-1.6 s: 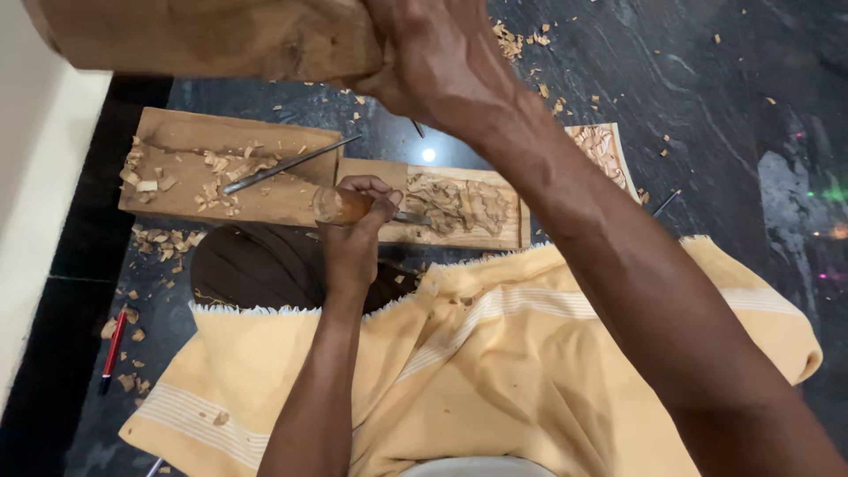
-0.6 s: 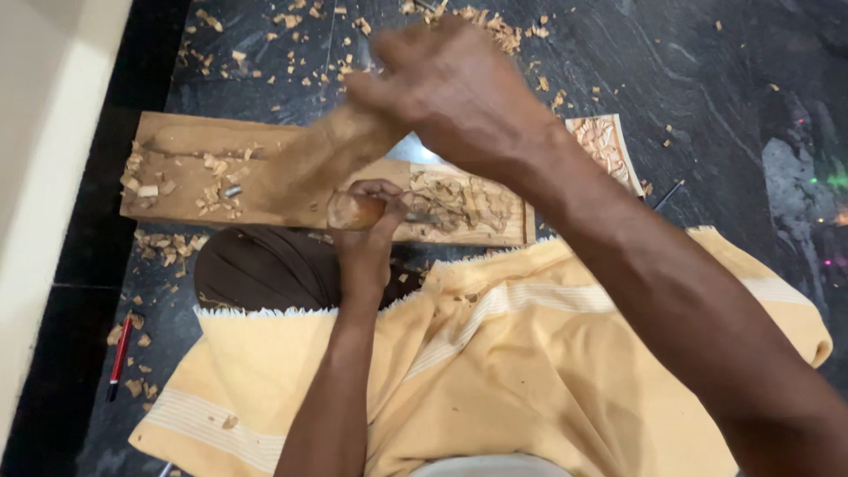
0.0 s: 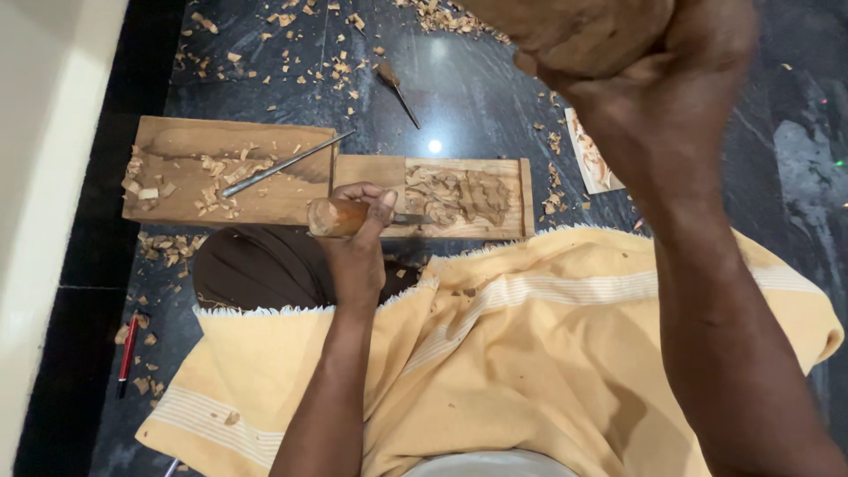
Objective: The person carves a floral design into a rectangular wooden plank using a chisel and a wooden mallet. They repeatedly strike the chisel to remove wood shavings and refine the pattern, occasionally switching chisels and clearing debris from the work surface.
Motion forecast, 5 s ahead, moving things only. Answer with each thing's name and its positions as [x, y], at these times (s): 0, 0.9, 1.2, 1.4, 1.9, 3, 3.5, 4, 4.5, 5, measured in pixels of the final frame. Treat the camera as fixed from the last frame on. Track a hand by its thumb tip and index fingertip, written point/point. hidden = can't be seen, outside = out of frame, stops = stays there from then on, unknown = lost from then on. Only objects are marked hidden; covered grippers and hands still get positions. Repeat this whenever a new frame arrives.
wooden block mallet: [583, 29] [559, 30] [340, 188] [263, 116] [333, 182] [392, 149] [592, 111] [592, 155] [596, 131] [686, 94]
flat chisel with orange wooden handle: [363, 217] [372, 216] [374, 219] [373, 215] [377, 222] [402, 201] [402, 186] [376, 206] [378, 206] [370, 215]
left hand: [388, 197]/[373, 193] [401, 198]/[389, 195] [403, 199]/[391, 196] [404, 202]/[391, 198] [405, 205]/[392, 200] [441, 190]/[426, 183] [440, 174]/[420, 165] [400, 185]/[385, 181] [406, 189]/[393, 184] [396, 200]/[383, 192]
right hand: [542, 63]/[571, 32] [483, 91]/[514, 35] [387, 146]/[383, 120] [365, 107]/[378, 62] [368, 132]/[368, 113] [457, 122]/[464, 95] [562, 178]/[602, 145] [542, 202]/[563, 197] [542, 186]/[574, 165] [560, 143]/[599, 119]

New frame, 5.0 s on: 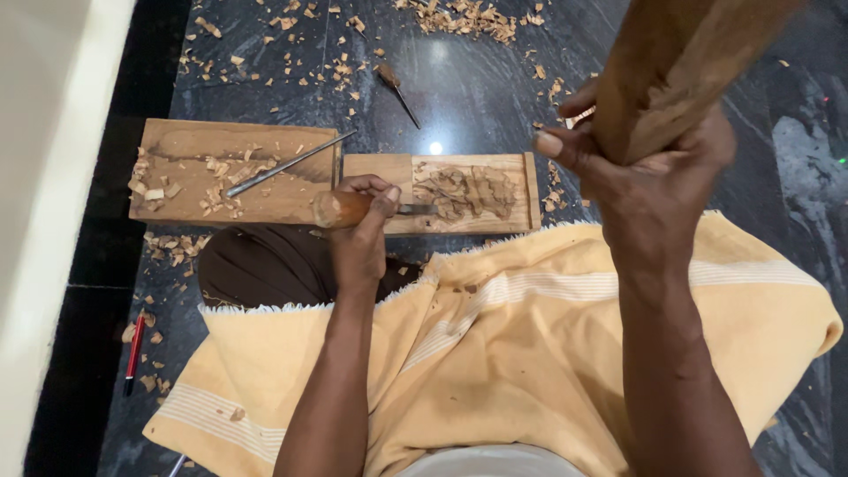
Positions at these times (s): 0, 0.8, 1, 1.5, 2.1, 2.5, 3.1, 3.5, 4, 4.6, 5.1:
wooden block mallet: [676, 77] [593, 62] [319, 162] [253, 150] [287, 167] [425, 65] [441, 43] [342, 127] [346, 208] [413, 211] [597, 155]
flat chisel with orange wooden handle: [367, 209] [368, 208] [370, 209] [366, 216] [373, 214] [362, 211] [373, 213] [381, 214] [379, 219] [409, 234] [381, 203]
left hand: [393, 195]/[380, 186] [399, 193]/[387, 187] [399, 197]/[386, 188] [395, 201]/[384, 194] [401, 203]/[390, 194] [379, 194]/[368, 188] [403, 196]/[391, 192] [414, 201]/[403, 195] [409, 209]/[392, 193] [442, 215]/[396, 206] [410, 181]/[394, 181]
right hand: [551, 131]/[589, 105] [490, 120]/[531, 72] [392, 117]/[381, 91] [334, 112]/[332, 90] [363, 124]/[355, 105] [463, 104]/[499, 50] [482, 92]/[512, 18] [416, 131]/[428, 97] [407, 162]/[417, 143] [487, 162]/[491, 155] [577, 194]/[625, 179]

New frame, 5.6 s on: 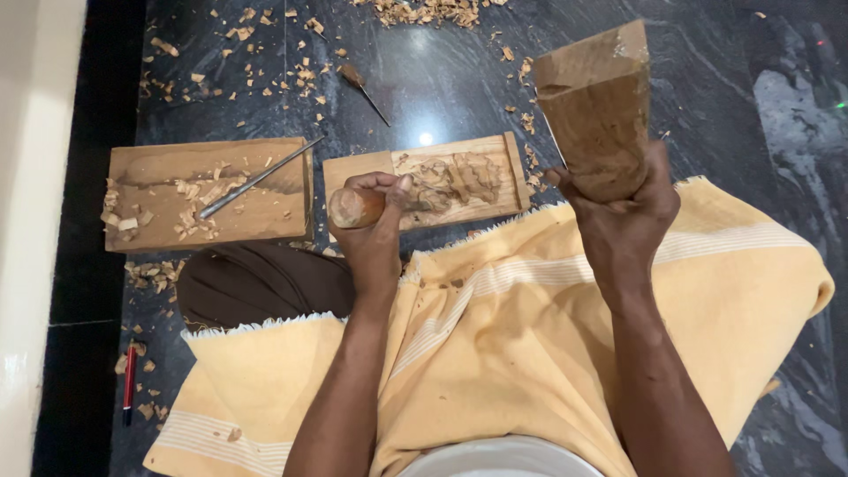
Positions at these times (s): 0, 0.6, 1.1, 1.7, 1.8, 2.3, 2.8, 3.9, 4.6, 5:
wooden block mallet: [599, 122] [527, 72] [287, 55] [360, 184] [372, 181] [561, 125] [512, 148] [505, 152] [505, 156] [628, 134]
flat chisel with orange wooden handle: [368, 205] [359, 175] [353, 184] [380, 219] [383, 216] [320, 193] [278, 172] [331, 173] [393, 125] [497, 189]
wooden plank with floral carving: [425, 184] [425, 184] [425, 184] [425, 184] [425, 184] [424, 187] [409, 199] [402, 209] [394, 217] [394, 217]
left hand: [401, 181]/[392, 183] [399, 165]/[388, 163] [391, 177]/[378, 175] [408, 204]/[380, 193] [415, 198]/[383, 185] [326, 167]/[314, 162] [274, 130]/[267, 134] [327, 130]/[336, 137] [436, 83]/[410, 70] [561, 176]/[538, 156]
right hand: [549, 172]/[602, 153] [496, 133]/[556, 93] [378, 81]/[359, 30] [407, 126]/[410, 109] [439, 134]/[434, 118] [531, 179]/[546, 167] [491, 201]/[512, 183] [484, 203]/[502, 185] [488, 205]/[501, 188] [587, 182]/[590, 185]

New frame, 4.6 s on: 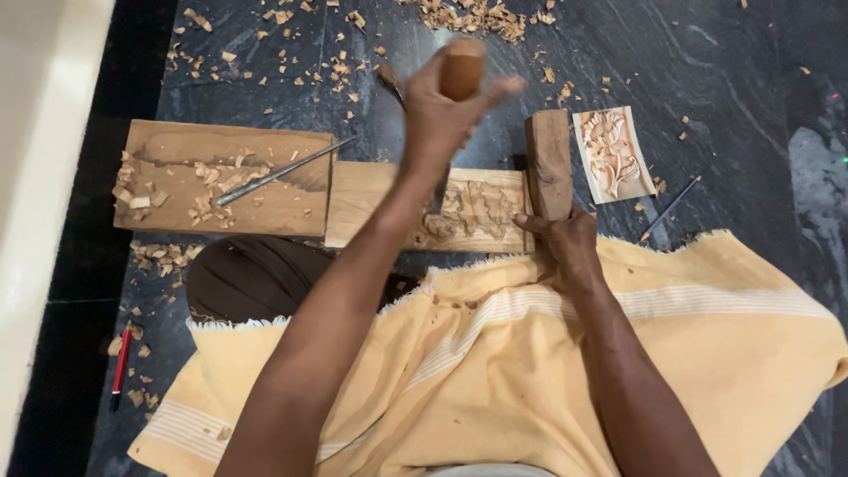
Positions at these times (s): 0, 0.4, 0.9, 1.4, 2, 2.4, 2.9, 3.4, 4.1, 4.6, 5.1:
wooden block mallet: [550, 172] [689, 181] [690, 200] [698, 186] [646, 153] [674, 125] [623, 115] [659, 95] [705, 157] [722, 164] [732, 161]
flat chisel with orange wooden handle: [450, 119] [540, 208] [516, 204] [517, 197] [516, 191] [514, 186] [513, 184] [513, 180] [552, 210] [525, 201] [519, 196]
left hand: [512, 86]/[482, 64] [613, 211]/[592, 184] [588, 192]/[568, 181] [555, 190]/[561, 173] [551, 181]/[551, 167] [545, 173]/[551, 150] [540, 160]/[546, 135] [533, 149]/[547, 131] [610, 206]/[620, 179] [598, 198]/[572, 167] [590, 189]/[563, 157]
right hand: [522, 220]/[537, 203] [633, 220]/[633, 223] [634, 228]/[640, 237] [624, 222]/[652, 225] [601, 210]/[637, 186] [622, 191]/[652, 170] [619, 172]/[645, 137] [623, 160]/[649, 126] [642, 233]/[669, 202] [646, 222]/[679, 209] [652, 220]/[688, 204]

